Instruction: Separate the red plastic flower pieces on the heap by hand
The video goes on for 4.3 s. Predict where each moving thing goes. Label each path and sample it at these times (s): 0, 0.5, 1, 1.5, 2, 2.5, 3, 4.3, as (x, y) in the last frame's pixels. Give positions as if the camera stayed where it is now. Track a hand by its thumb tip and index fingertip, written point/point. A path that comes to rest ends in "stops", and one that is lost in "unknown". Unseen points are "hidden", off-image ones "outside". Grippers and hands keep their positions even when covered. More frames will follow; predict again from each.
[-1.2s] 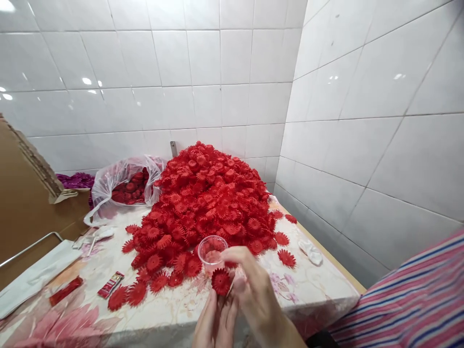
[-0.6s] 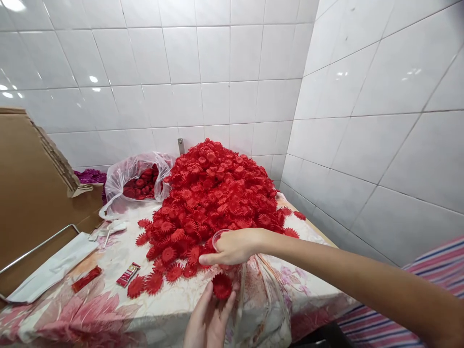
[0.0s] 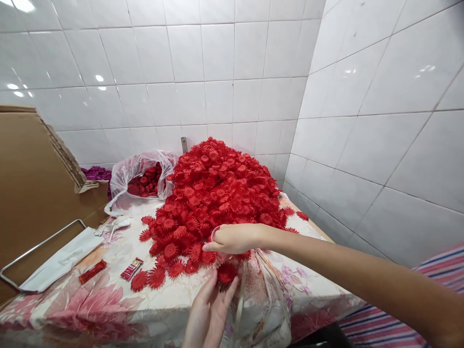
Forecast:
red plastic flower piece: (227, 273) (225, 270) (231, 270) (243, 274) (248, 277) (250, 278) (247, 283) (227, 194)
left hand: (218, 270)/(224, 261) (216, 271)/(222, 258) (227, 271)/(231, 266) (234, 270)/(241, 266) (238, 272)/(245, 267) (245, 277)/(250, 266) (245, 288)/(237, 262) (224, 189)/(223, 192)
right hand: (200, 250)/(225, 259) (209, 240)/(217, 252) (242, 289)/(227, 271) (255, 286)/(242, 264) (259, 293)/(248, 270) (264, 296)/(250, 277) (280, 301)/(265, 283) (234, 194)/(235, 187)

